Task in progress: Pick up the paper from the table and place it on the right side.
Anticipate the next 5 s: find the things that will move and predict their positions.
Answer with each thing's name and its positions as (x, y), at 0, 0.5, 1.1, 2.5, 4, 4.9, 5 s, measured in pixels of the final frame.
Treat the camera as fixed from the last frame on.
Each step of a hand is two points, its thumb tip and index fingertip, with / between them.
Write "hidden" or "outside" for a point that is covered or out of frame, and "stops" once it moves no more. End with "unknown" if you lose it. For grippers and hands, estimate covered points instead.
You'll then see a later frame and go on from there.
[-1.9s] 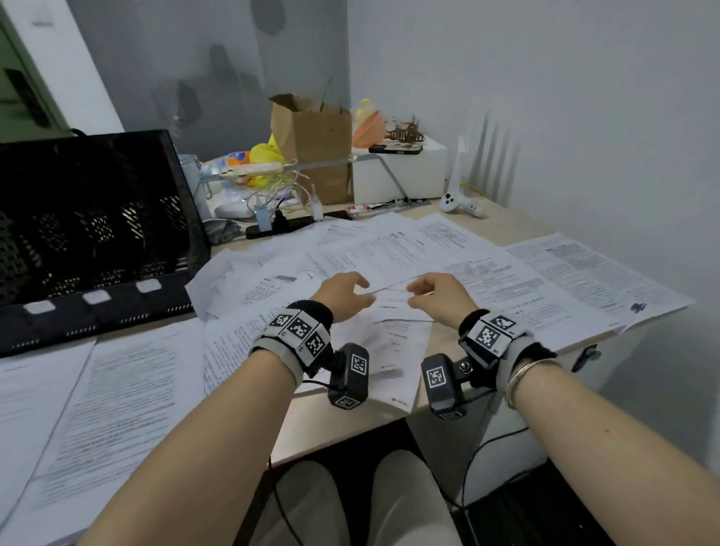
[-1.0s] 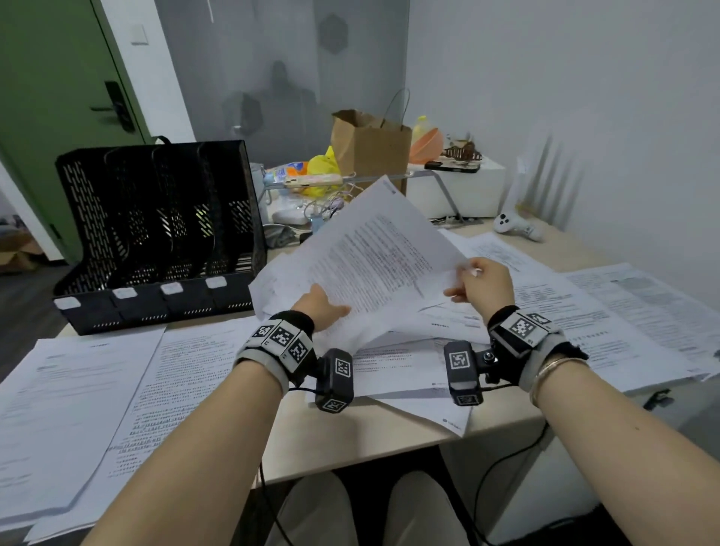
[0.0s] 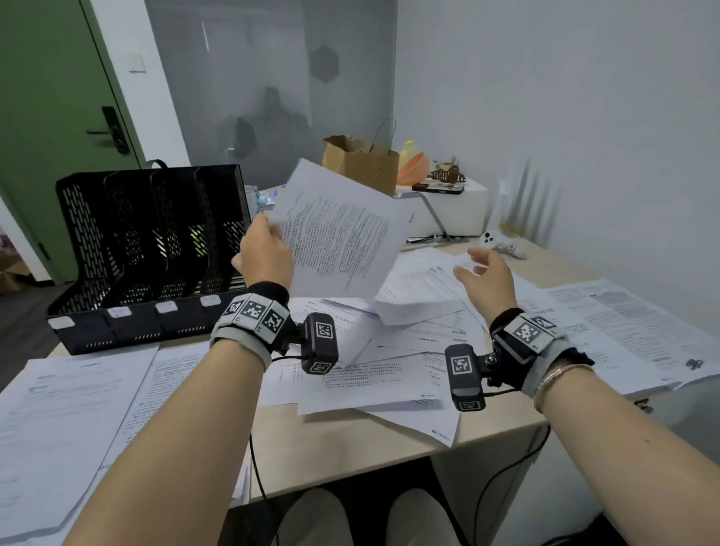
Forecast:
sheet with dense paragraphs: (338, 234) (366, 255) (399, 236) (288, 285) (205, 409) (165, 424) (165, 424)
left hand: (267, 230)/(274, 229) (306, 197)/(302, 176) (343, 259)/(334, 265) (221, 339)/(218, 308) (180, 372)/(184, 354) (353, 319)/(347, 308) (354, 314)/(344, 299)
right hand: (456, 265)/(467, 249) (413, 257)/(415, 271) (435, 272)/(430, 272) (348, 322)/(339, 309) (280, 368)/(281, 367) (382, 328)/(393, 321) (391, 314)/(397, 308)

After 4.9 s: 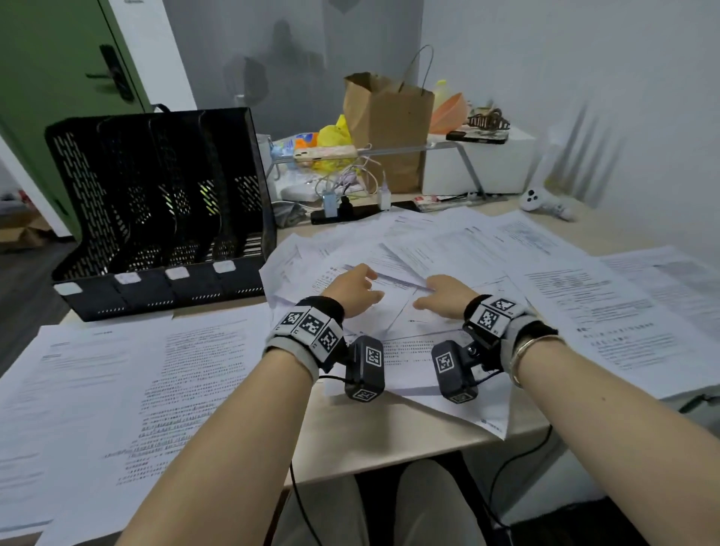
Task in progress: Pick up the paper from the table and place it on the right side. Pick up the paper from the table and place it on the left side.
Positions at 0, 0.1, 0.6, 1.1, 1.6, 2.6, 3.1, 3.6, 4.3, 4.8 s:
sheet with gray headings: (450, 257) (456, 256) (424, 270) (451, 288) (464, 281) (452, 215) (308, 251) (154, 276) (47, 385) (48, 403)
left hand: (382, 290)/(374, 277) (383, 285)/(371, 266) (357, 262)/(358, 276) (398, 309)/(403, 306) (425, 291)/(429, 291) (374, 289)/(391, 267) (240, 330)/(244, 297) (56, 365)/(63, 319) outside (104, 419)/(59, 399)
right hand: (413, 300)/(425, 292) (424, 286)/(430, 278) (475, 291)/(470, 313) (508, 305)/(506, 330) (518, 338)/(523, 326) (496, 304)/(491, 283) (374, 295)/(373, 289) (240, 324)/(237, 313) (105, 394)/(105, 378) (141, 407)/(154, 364)

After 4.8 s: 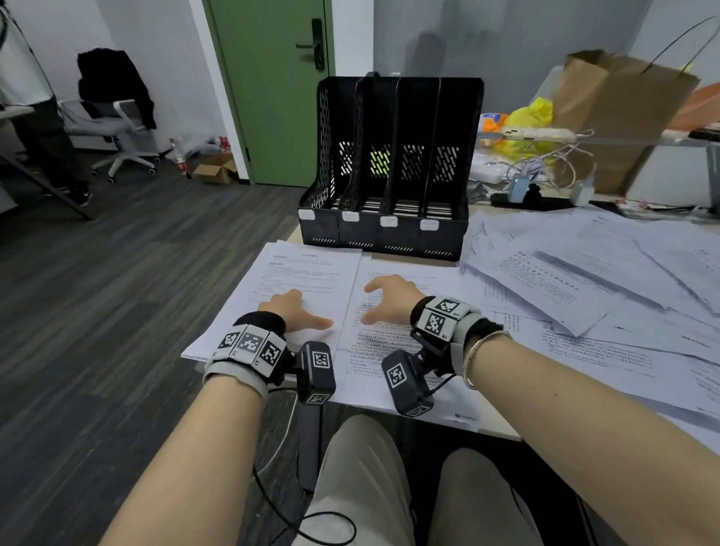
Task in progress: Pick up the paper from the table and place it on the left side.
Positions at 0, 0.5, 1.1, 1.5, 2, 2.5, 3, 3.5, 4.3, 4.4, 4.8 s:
second sheet with gray headings: (613, 259) (613, 259) (613, 259) (613, 259) (640, 247) (658, 312) (614, 232) (710, 221) (687, 267) (652, 259) (537, 230)
left hand: (331, 320)/(296, 294) (328, 317)/(298, 297) (455, 286)/(431, 276) (542, 268)/(526, 259) (562, 286)/(540, 267) (585, 307)/(585, 309) (545, 250)/(568, 234) (597, 260)/(635, 232) (586, 303)/(625, 263) (564, 305)/(600, 263) (454, 285)/(475, 253)
right hand: (361, 320)/(367, 290) (381, 335)/(391, 296) (493, 289)/(499, 269) (605, 293)/(618, 294) (666, 287)/(666, 296) (719, 297)/outside (713, 319)/(708, 329) (714, 329)/(719, 317) (714, 357)/(698, 344) (691, 346)/(687, 338) (584, 302)/(590, 292)

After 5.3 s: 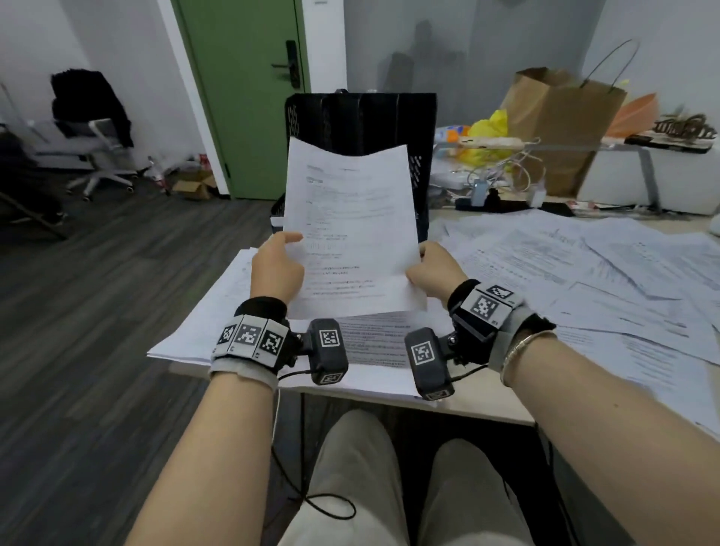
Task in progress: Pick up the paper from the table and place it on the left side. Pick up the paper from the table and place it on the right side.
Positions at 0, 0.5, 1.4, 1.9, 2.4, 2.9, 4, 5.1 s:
second sheet with gray headings: (351, 231) (284, 266) (263, 301) (249, 306) stops
sheet with bold lines: (529, 259) (529, 259) (529, 259) (529, 259) (541, 254) (560, 287) (664, 229) outside
left hand: (282, 263)/(294, 232) (204, 276)/(220, 255) (296, 304)/(271, 286) (397, 262)/(386, 248) (458, 266)/(445, 252) (507, 267)/(484, 277) (564, 262)/(580, 254) outside
right hand: (411, 272)/(406, 268) (316, 300)/(313, 280) (310, 301)/(319, 287) (427, 266)/(424, 260) (493, 294)/(507, 298) (575, 294)/(580, 325) outside/(709, 287) outside

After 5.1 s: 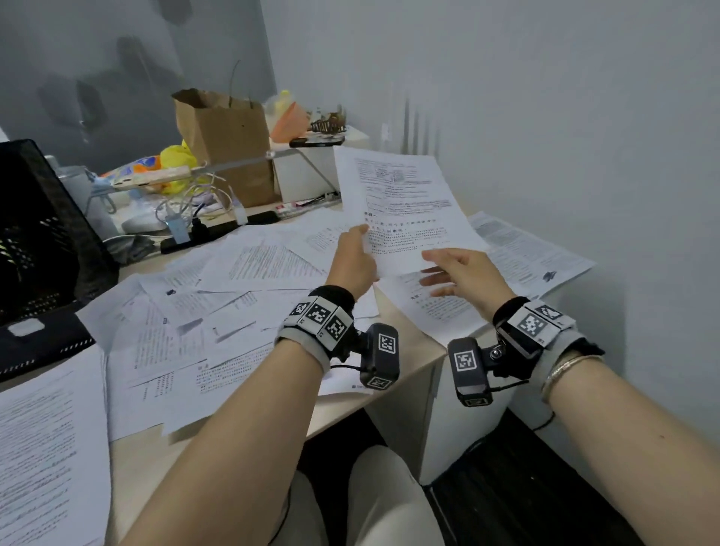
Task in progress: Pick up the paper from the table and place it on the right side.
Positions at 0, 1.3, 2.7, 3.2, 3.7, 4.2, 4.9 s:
sheet with bold lines: (405, 212) (432, 286) stops
second sheet with bold lines: (324, 239) (324, 239) (321, 240) (258, 273) (240, 266) (204, 243) (237, 261)
left hand: (359, 257)/(364, 223) (398, 305)/(383, 284) (268, 297)/(244, 269) (173, 269)/(194, 299) (163, 329)/(192, 301) (147, 363)/(163, 324) (178, 347)/(202, 323)
right hand: (427, 252)/(420, 255) (441, 269)/(440, 262) (301, 272)/(307, 271) (306, 281)/(304, 302) (294, 296)/(292, 312) (277, 315)/(264, 305) (315, 305)/(302, 285)

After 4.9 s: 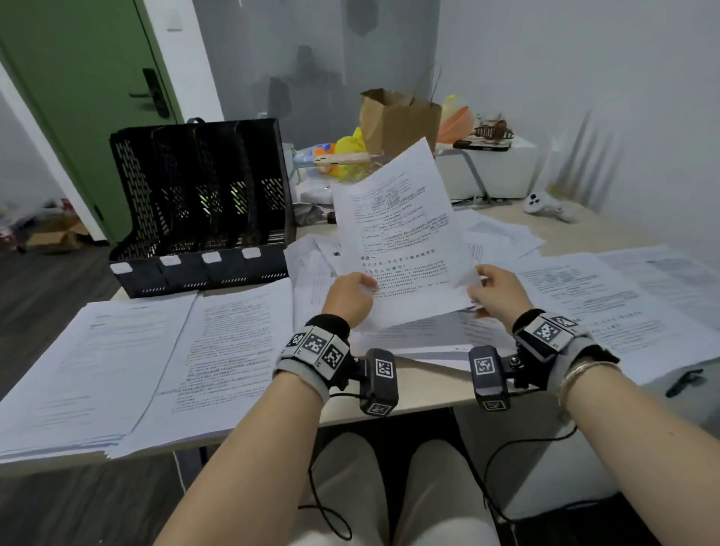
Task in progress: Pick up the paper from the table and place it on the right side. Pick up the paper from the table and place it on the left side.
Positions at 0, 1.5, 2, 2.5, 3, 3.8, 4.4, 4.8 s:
second sheet with bold lines: (403, 239) (602, 304) stops
sheet with a text block: (468, 246) (468, 246) (468, 246) (468, 246) (468, 246) (425, 221) (435, 248) (381, 254)
left hand: (359, 294)/(377, 281) (597, 358)/(603, 351) (600, 364)/(598, 350) (479, 294)/(480, 277) (375, 274)/(373, 255) (374, 247)/(371, 251) (398, 286)/(400, 296) (419, 288)/(415, 304)
right hand: (473, 291)/(464, 271) (679, 347)/(674, 339) (652, 346)/(650, 351) (540, 265)/(535, 272) (437, 270)/(433, 269) (432, 281)/(436, 262) (417, 279)/(419, 276) (419, 274)/(417, 294)

